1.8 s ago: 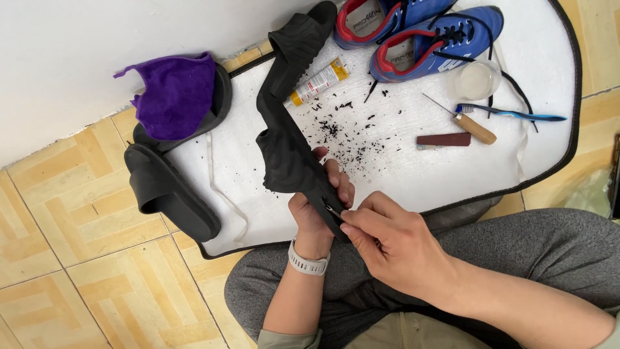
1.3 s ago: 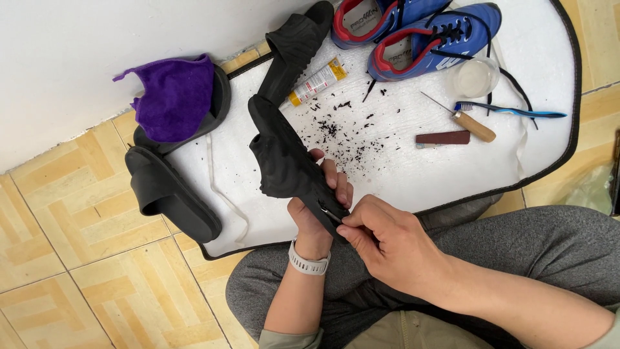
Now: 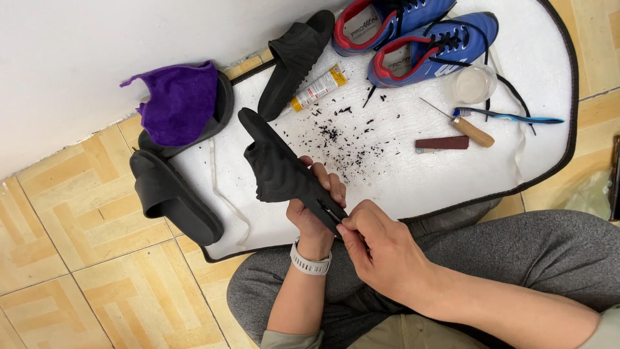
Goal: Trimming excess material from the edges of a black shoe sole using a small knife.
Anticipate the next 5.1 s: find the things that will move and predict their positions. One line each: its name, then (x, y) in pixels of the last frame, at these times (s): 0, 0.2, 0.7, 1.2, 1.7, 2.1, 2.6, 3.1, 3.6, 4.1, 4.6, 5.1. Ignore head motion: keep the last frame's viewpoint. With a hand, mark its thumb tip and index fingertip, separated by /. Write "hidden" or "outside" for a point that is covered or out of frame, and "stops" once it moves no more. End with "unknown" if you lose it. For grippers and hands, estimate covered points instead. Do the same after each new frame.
black slide sandal: (288, 174) (289, 175) (292, 175) (300, 173) (292, 173) (293, 174) (294, 176) (292, 172) (292, 174) (258, 169) (241, 174) (306, 179)
small carving knife with pale wooden handle: (335, 217) (337, 213) (338, 208) (342, 211) (332, 216) (331, 216) (334, 210) (332, 213) (332, 207) (388, 125) (400, 124) (430, 151)
left hand: (306, 188)/(311, 163) (307, 189)/(312, 164) (306, 187)/(316, 164) (312, 184)/(322, 163) (307, 188)/(317, 163) (308, 187)/(317, 166) (311, 189)/(318, 168) (311, 183)/(316, 164) (302, 193)/(316, 168) (268, 174)/(275, 158) (260, 183)/(259, 164) (310, 183)/(324, 169)
right hand: (345, 229)/(352, 234) (347, 227)/(355, 232) (347, 220)/(361, 225) (353, 223)/(361, 230) (345, 229)/(352, 227) (344, 229)/(352, 229) (344, 223)/(353, 224) (341, 223)/(351, 225) (342, 220)/(350, 221) (391, 131)/(399, 131) (401, 130)/(408, 129) (334, 220)/(338, 203)

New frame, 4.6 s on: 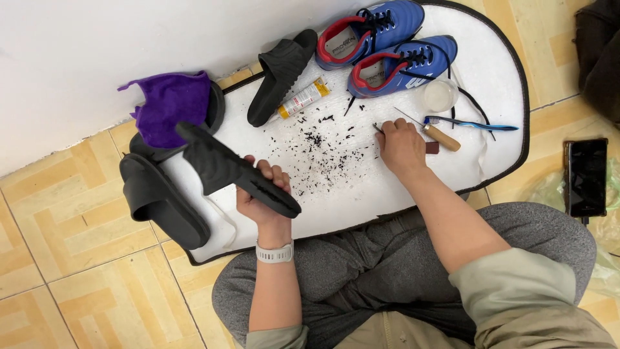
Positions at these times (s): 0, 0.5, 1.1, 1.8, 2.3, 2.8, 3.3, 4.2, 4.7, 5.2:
black slide sandal: (232, 169) (293, 172) (298, 164) (299, 163) (300, 160) (306, 144) (306, 151) (304, 149) (297, 148) (300, 144)
small carving knife with pale wooden handle: (379, 130) (404, 150) stops
left hand: (250, 178)/(250, 160) (296, 178)/(310, 164) (298, 179)/(309, 162) (304, 173)/(319, 164) (301, 171)/(318, 171) (345, 201)/(297, 149) (337, 219)/(324, 172) (334, 211)/(325, 164) (337, 209)/(320, 167) (332, 203)/(319, 157)
right hand: (380, 135)/(387, 134) (318, 206)/(322, 192) (323, 182)/(337, 194) (324, 189)/(336, 202) (325, 193)/(340, 208) (340, 181)/(352, 190) (337, 185)/(342, 192) (334, 180)/(335, 192) (326, 187)/(343, 190) (329, 176)/(329, 184)

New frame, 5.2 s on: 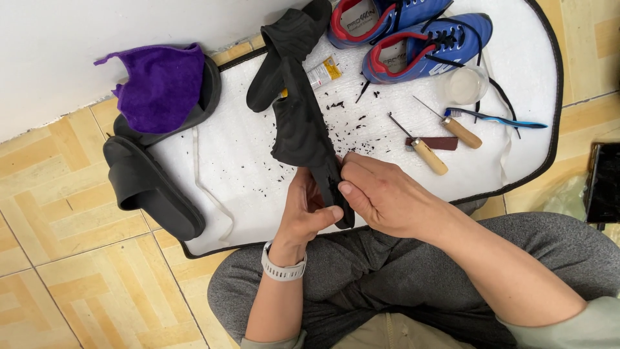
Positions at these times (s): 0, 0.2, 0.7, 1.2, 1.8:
black slide sandal: (309, 141) (308, 140) (310, 133) (282, 136) (276, 133)
small carving knife with pale wooden handle: (422, 148) (422, 148) (422, 148) (422, 148) (383, 135)
left hand: (341, 208)/(328, 153) (346, 209)/(330, 152) (358, 198)/(329, 145) (326, 187)/(307, 149) (321, 185)/(300, 149)
right hand: (343, 184)/(341, 190) (347, 180)/(342, 189) (347, 169)/(368, 181) (444, 142)/(446, 139) (400, 143)/(395, 139)

